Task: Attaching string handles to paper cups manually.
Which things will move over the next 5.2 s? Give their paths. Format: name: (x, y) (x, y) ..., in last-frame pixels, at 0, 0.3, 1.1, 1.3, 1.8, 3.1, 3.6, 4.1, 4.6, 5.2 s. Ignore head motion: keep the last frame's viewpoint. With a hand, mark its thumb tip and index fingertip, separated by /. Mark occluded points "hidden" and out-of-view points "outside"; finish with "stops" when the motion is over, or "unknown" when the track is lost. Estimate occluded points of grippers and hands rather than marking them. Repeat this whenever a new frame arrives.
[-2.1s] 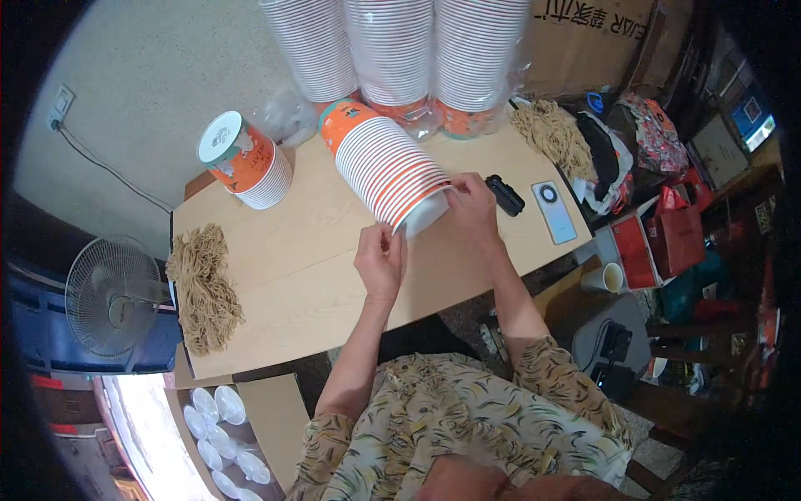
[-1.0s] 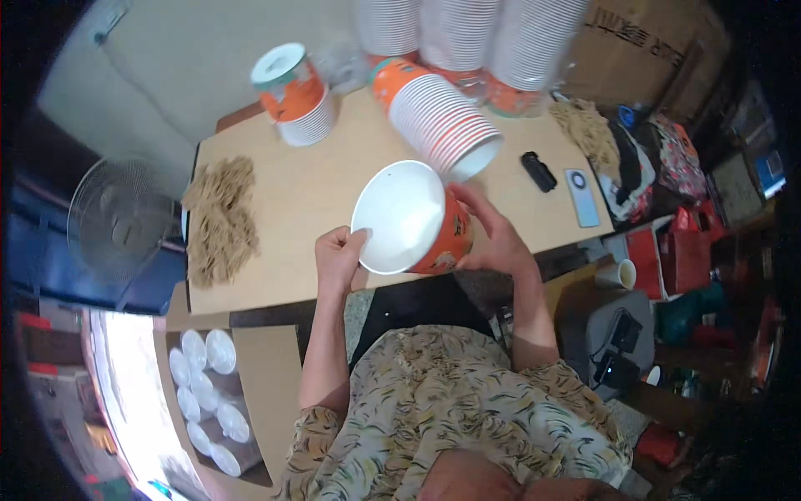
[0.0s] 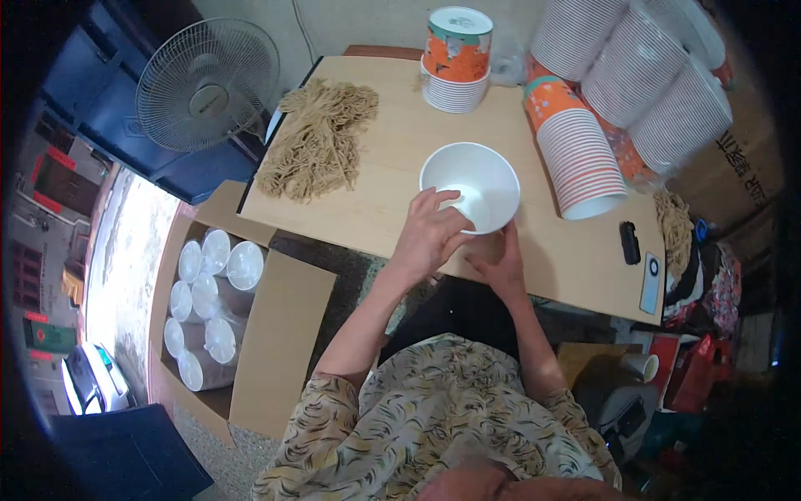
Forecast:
orange paper cup with white interior: (469, 194) (471, 191) (469, 190) (469, 190) (469, 190) (469, 190) (469, 190) (467, 192) (474, 227) (480, 231)
piece of tan twine: hidden hidden (332, 184) (336, 198) hidden (480, 295) (477, 297) (510, 305) (487, 303) (484, 304)
left hand: (467, 240)/(470, 227) (408, 200)/(402, 188) (339, 178)/(335, 177) (343, 195)/(335, 190) (454, 312)/(457, 307) (478, 303)/(479, 288) (471, 297)/(472, 292) (448, 242)/(458, 230) (448, 281)/(461, 271) (449, 285)/(463, 275)
right hand: (467, 258)/(505, 212) (474, 254)/(502, 224) (476, 254)/(490, 234) (478, 253)/(489, 238) (452, 297)/(445, 291) (490, 294)/(488, 296) (488, 300)/(486, 300) (511, 268)/(513, 272) (488, 270)/(493, 274) (488, 274)/(492, 276)

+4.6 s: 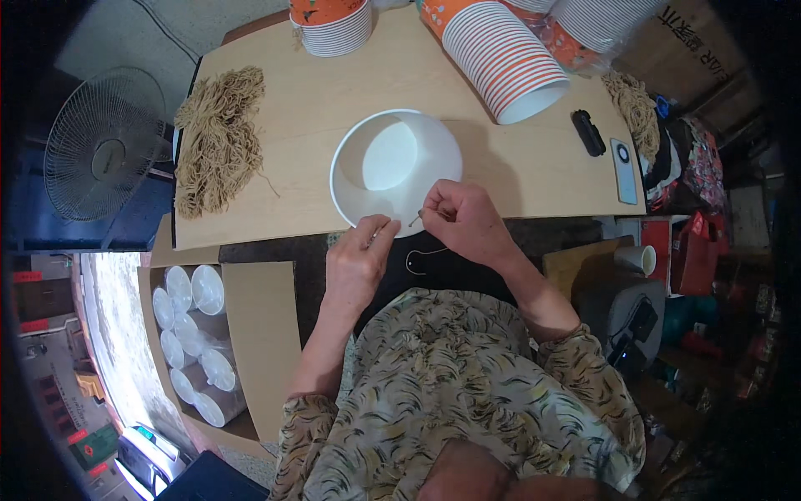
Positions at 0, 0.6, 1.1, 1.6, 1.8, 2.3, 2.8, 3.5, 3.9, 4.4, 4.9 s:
orange paper cup with white interior: (394, 169) (402, 171) (401, 157) (368, 149) (367, 149) (361, 141) (359, 127) stops
piece of tan twine: (436, 250) (434, 251) (431, 251) (434, 250) (426, 249) (432, 235) (421, 196) (429, 188) (424, 183) (419, 187) (417, 175)
left hand: (385, 239)/(395, 224) (388, 243)/(399, 227) (392, 232)/(406, 214) (383, 210)/(398, 193) (382, 207)/(396, 193) (369, 202)/(380, 187) (397, 184)/(411, 162) (412, 178)/(411, 196) (404, 178)/(411, 188) (398, 171)/(414, 179) (402, 184)/(407, 186)
right hand: (424, 213)/(432, 216) (427, 217)/(433, 216) (419, 213)/(424, 211) (424, 209)/(424, 193) (401, 210)/(400, 203) (430, 228)/(433, 227) (429, 208)/(436, 208) (444, 194)/(438, 177) (441, 188)/(442, 184) (436, 186)/(437, 180) (431, 175)/(437, 172)

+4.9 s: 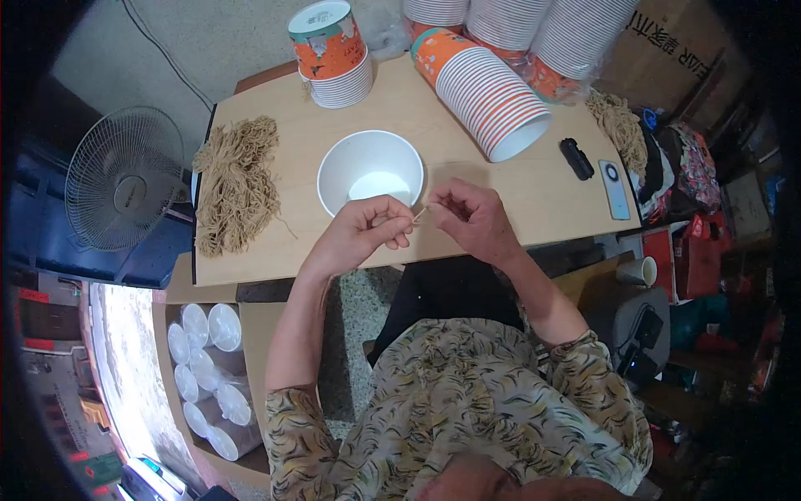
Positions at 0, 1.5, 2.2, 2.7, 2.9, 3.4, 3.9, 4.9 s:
piece of tan twine: (419, 213) (408, 217) (408, 220) (415, 227) (411, 223) (407, 219) (407, 219) (413, 235)
left hand: (407, 221)/(412, 224) (400, 225)/(400, 217) (403, 229)/(402, 215) (401, 231)/(401, 224) (400, 226)/(399, 220) (396, 218)/(397, 212) (398, 220)/(401, 215) (406, 228)/(410, 221)
right hand: (432, 212)/(437, 210) (413, 209)/(414, 213) (413, 214)/(417, 220) (411, 215)/(419, 221) (411, 212)/(419, 221) (418, 234)/(416, 220) (418, 225)/(418, 220) (421, 219)/(420, 227)

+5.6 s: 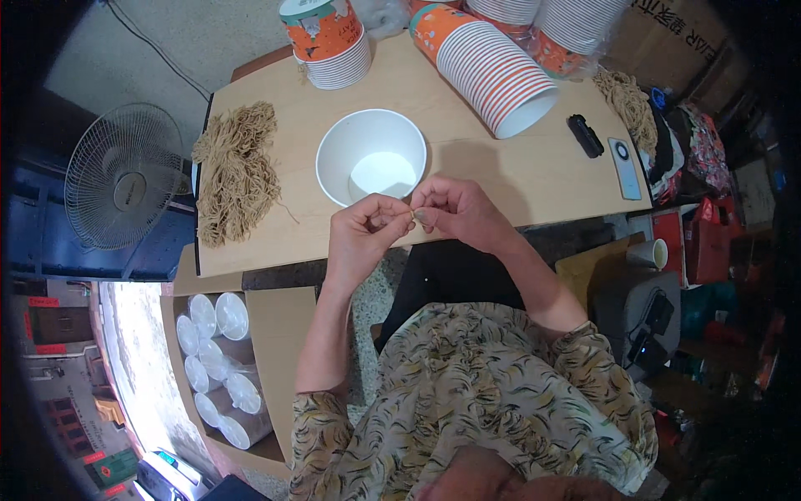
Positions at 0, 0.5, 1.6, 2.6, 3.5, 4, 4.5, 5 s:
piece of tan twine: (414, 214) (414, 212) (417, 204) (431, 214) (452, 166) (467, 134) (449, 144) (457, 236)
left hand: (406, 216)/(407, 210) (404, 215)/(403, 209) (407, 210)/(407, 205) (413, 219)/(416, 213) (375, 223)/(369, 185) (406, 192)/(403, 178) (440, 230)/(444, 226) (458, 246)/(457, 240)
right hand: (419, 212)/(416, 205) (422, 207)/(420, 209) (424, 192)/(425, 200) (444, 212)/(448, 215) (544, 152)/(534, 136) (519, 128)/(498, 112) (486, 166)/(477, 146) (530, 207)/(515, 187)

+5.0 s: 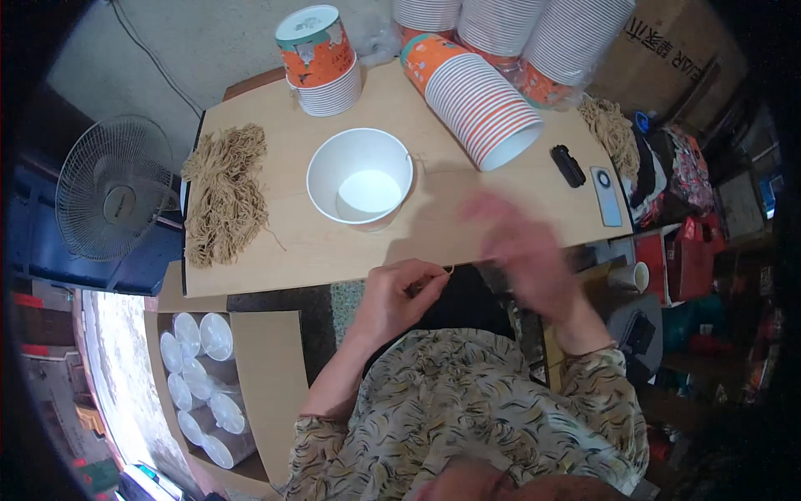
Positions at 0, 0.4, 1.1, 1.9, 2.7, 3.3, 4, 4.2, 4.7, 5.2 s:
orange paper cup with white interior: (360, 178) (360, 178) (360, 178) (350, 175) (386, 210) (387, 209) (390, 209) (390, 209) (392, 207) (354, 199)
piece of tan twine: (444, 268) (427, 271) (432, 212) (375, 174) (395, 202) (397, 202) (400, 203) (400, 203) (403, 198) (349, 195)
left hand: (445, 277)/(444, 272) (419, 279)/(419, 273) (384, 269)/(385, 265) (346, 230)/(349, 221) (381, 268)/(386, 258) (383, 267)/(387, 257) (384, 266)/(388, 256) (386, 267)/(395, 250) (382, 266)/(396, 255) (374, 248)/(380, 233)
right hand: (517, 246)/(503, 226) (435, 275)/(435, 269) (450, 248)/(448, 248) (407, 196)/(405, 192) (407, 246)/(413, 243) (410, 247)/(416, 244) (412, 248)/(418, 245) (413, 250)/(419, 247) (408, 252)/(412, 247) (406, 248)/(403, 240)

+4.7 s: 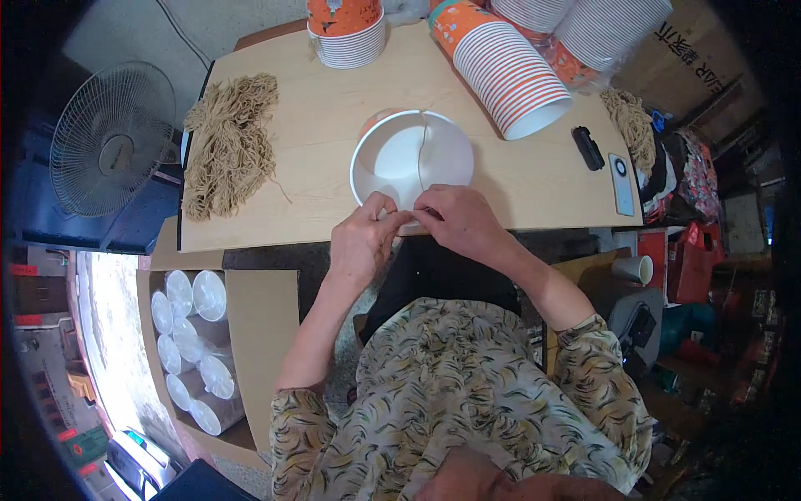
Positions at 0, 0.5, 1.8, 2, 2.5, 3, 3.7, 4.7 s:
orange paper cup with white interior: (412, 164) (371, 152) (384, 143) (383, 144) (377, 147) (391, 151) (396, 132) (404, 123)
piece of tan twine: (421, 158) (363, 150) (394, 141) (393, 139) (383, 140) (407, 129) (397, 147) (412, 147)
left hand: (393, 227)/(409, 217) (387, 207)/(395, 192) (401, 194)/(402, 195) (391, 180)/(392, 187) (379, 185)/(380, 193) (377, 177)/(384, 182) (381, 155)/(394, 168) (396, 155)/(404, 157)
right hand: (422, 214)/(426, 210) (421, 210)/(417, 202) (414, 207)/(418, 203) (413, 214)/(417, 209) (407, 194)/(410, 193) (391, 168)/(391, 169) (411, 144)/(408, 144) (414, 128)/(410, 132)

